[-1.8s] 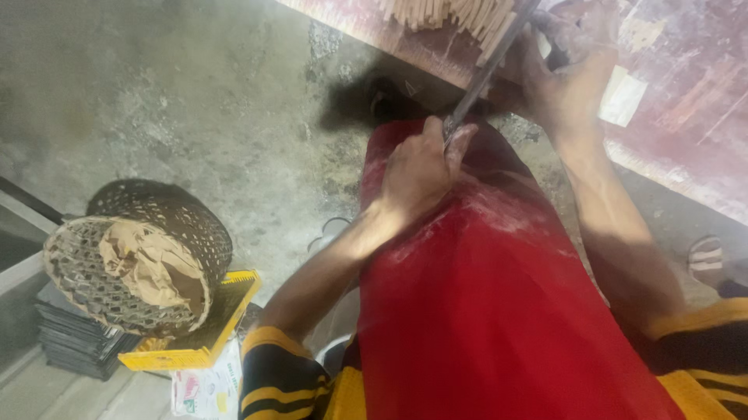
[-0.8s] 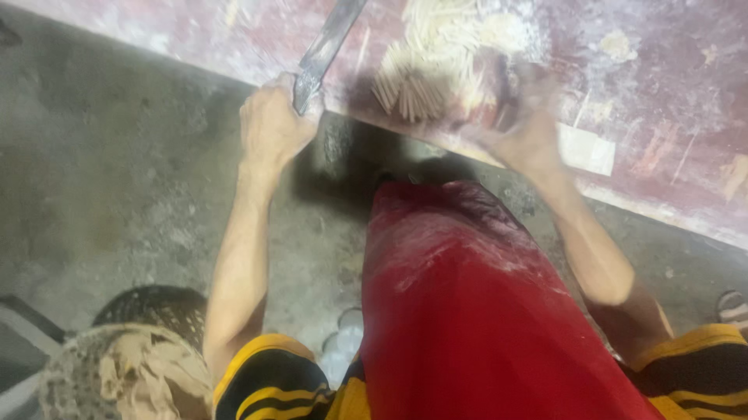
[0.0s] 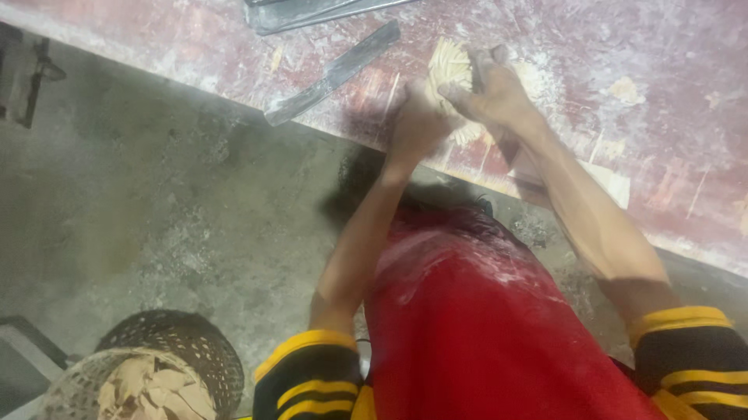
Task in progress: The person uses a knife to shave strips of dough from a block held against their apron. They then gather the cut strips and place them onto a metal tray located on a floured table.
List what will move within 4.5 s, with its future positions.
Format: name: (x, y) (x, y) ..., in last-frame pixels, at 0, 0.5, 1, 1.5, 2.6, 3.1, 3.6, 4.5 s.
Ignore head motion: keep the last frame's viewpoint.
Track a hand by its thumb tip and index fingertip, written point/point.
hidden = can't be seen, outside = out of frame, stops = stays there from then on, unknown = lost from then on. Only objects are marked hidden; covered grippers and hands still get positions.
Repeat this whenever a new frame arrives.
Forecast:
bunch of cut dough strips: (452, 84) (459, 58) (469, 70) (486, 69) (481, 61) (514, 39) (479, 51) (496, 46)
left hand: (451, 118)/(419, 91) (431, 38)/(438, 10) (481, 74)/(483, 19) (448, 73)/(438, 68) (429, 59)/(430, 37) (480, 45)/(481, 38) (441, 21)/(448, 2) (482, 19)/(473, 30)
right hand: (443, 93)/(469, 39) (472, 25)/(482, 11) (477, 39)/(484, 49) (529, 55)/(534, 35) (507, 39)/(510, 34) (514, 27)/(520, 19) (530, 17)/outside (513, 19)/outside

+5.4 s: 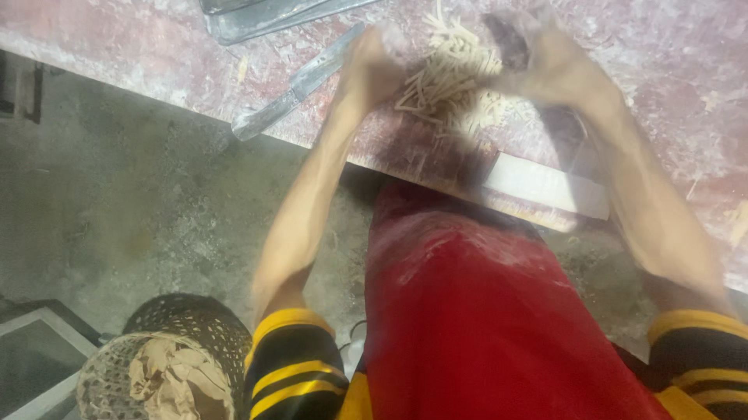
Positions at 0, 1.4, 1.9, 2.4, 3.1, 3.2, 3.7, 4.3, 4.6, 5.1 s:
bunch of cut dough strips: (451, 76) outside outside stops
left hand: (396, 67)/(403, 77) outside outside (430, 9)/outside outside (395, 8)/outside (404, 95)/(400, 83) outside (305, 34)/(301, 30) (350, 107)/(329, 87)
right hand: (473, 91)/(498, 11) outside outside (460, 1)/outside outside outside (489, 117)/(485, 93) (489, 97)/(485, 98) outside (622, 66)/(623, 65)

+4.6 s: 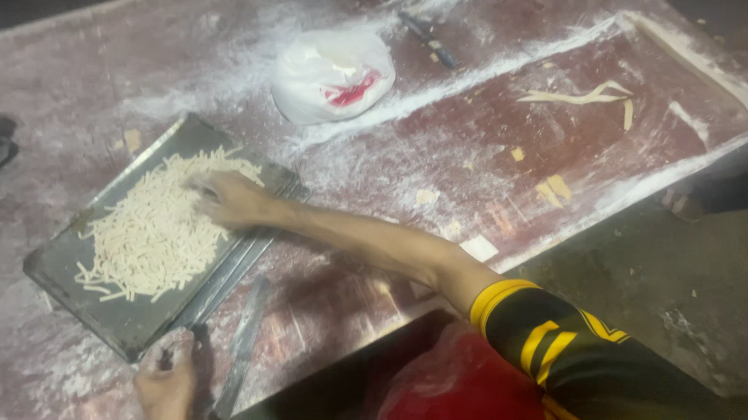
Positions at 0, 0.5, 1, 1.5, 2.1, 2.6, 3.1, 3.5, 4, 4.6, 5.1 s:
long metal knife: (242, 350) (242, 350) (177, 356) (264, 323) (339, 313) (346, 304) (350, 292) (355, 291) (343, 300) (349, 286) (354, 294)
flat rectangular dough block: (470, 253) (470, 253) (470, 253) (381, 274) (383, 280) (386, 275) (402, 264) stops
left hand: (187, 336)/(183, 334) (247, 360)/(224, 359) (181, 400)/(169, 396) (275, 370)/(270, 363) (354, 347)/(347, 351) (363, 338)/(357, 348) (366, 326)/(363, 335) (367, 325)/(367, 338) (360, 331)/(358, 341) (362, 311)/(360, 323) (367, 329)/(365, 343)
right hand: (204, 206)/(193, 192) (389, 200)/(391, 197) (444, 214)/(443, 212) (397, 295)/(375, 252) (384, 300)/(368, 272) (363, 302)/(351, 272) (353, 283)/(352, 273) (347, 280)/(346, 269) (353, 280)/(354, 266) (353, 277)/(349, 268) (349, 279)/(345, 270)

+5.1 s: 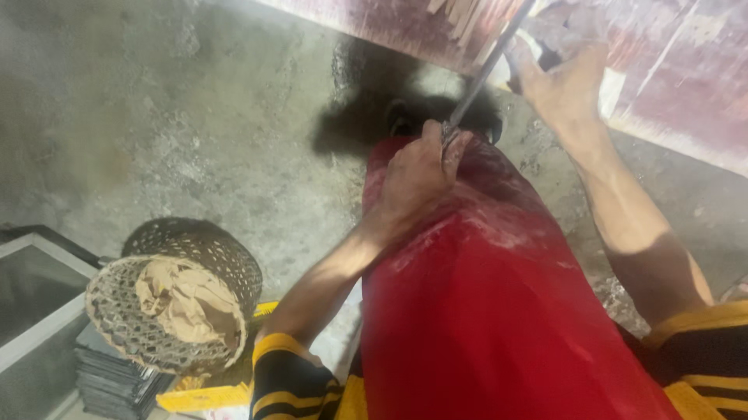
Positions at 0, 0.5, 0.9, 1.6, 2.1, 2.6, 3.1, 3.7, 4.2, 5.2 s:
long metal knife: (486, 70) (469, 86) (483, 70) (487, 77) (469, 94) (487, 59) (477, 75) (456, 85) (479, 76) (485, 56)
flat rectangular dough block: (549, 70) (549, 70) (548, 65) (546, 72) (545, 71) (544, 65) (537, 68) (532, 63) (532, 67) (532, 59)
left hand: (464, 138)/(441, 144) (457, 136)/(438, 141) (463, 139)/(442, 149) (462, 144)/(438, 153) (458, 138)/(438, 147) (477, 112)/(450, 119) (453, 144)/(437, 156) (445, 145)/(426, 154) (462, 134)/(440, 145) (470, 114)/(448, 125)
right hand: (505, 43)/(515, 21) (507, 47)/(515, 23) (510, 41)/(521, 18) (514, 56)/(518, 39) (510, 51)/(519, 30) (512, 48)/(518, 29) (506, 53)/(511, 37) (499, 55)/(511, 39) (510, 57)/(509, 34) (509, 49)/(510, 30)

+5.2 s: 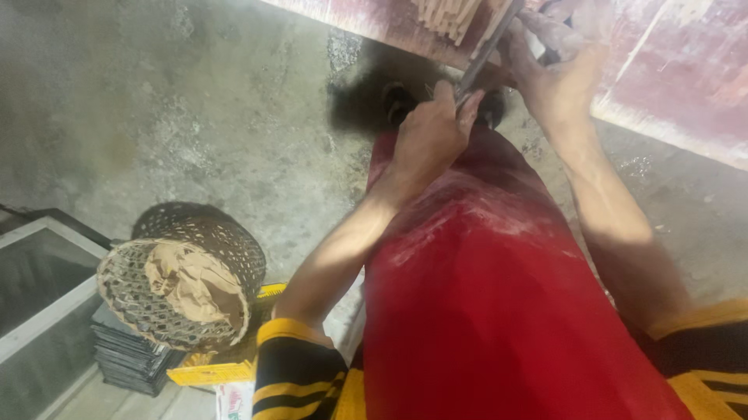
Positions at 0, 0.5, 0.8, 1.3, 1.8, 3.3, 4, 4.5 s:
long metal knife: (489, 44) (489, 72) (495, 48) (490, 71) (471, 88) (485, 93) (502, 62) (500, 71)
flat rectangular dough block: (538, 47) (540, 51) (539, 46) (540, 50) (535, 54) (538, 69) (544, 60) (546, 56)
left hand: (473, 104)/(450, 116) (466, 138)/(441, 148) (479, 111)/(454, 120) (470, 136)/(446, 145) (457, 139)/(437, 150) (474, 133)/(449, 139) (486, 122)/(459, 130) (481, 136)/(454, 142)
right hand: (514, 37)/(514, 17) (518, 44)/(525, 21) (516, 40)/(522, 21) (519, 47)/(524, 22) (517, 48)/(528, 23) (523, 57)/(527, 31) (532, 57)/(536, 29) (534, 52)/(537, 27)

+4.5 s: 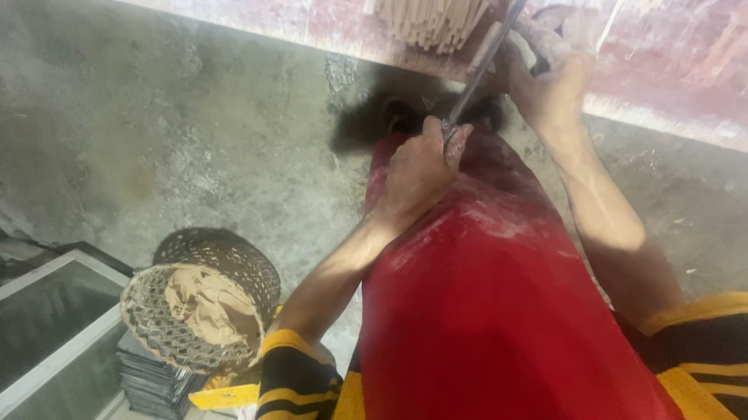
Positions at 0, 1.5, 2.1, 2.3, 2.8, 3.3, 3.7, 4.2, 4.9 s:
long metal knife: (480, 70) (490, 70) (472, 71) (490, 73) (474, 87) (490, 65) (480, 76) (497, 55) (501, 75)
flat rectangular dough block: (525, 51) (531, 59) (531, 58) (530, 60) (526, 63) (529, 63) (532, 60) (535, 59) (543, 63)
left hand: (467, 135)/(442, 143) (471, 136)/(448, 148) (460, 134)/(440, 146) (473, 138)/(449, 150) (463, 137)/(446, 149) (481, 118)/(458, 128) (464, 132)/(441, 144) (484, 112)/(462, 124) (484, 126)/(458, 138)
right hand: (513, 49)/(513, 25) (517, 52)/(518, 29) (512, 57)/(523, 28) (521, 52)/(521, 32) (517, 58)/(521, 36) (523, 59)/(521, 38) (520, 59)/(526, 31) (536, 57)/(527, 28) (537, 59)/(535, 33)

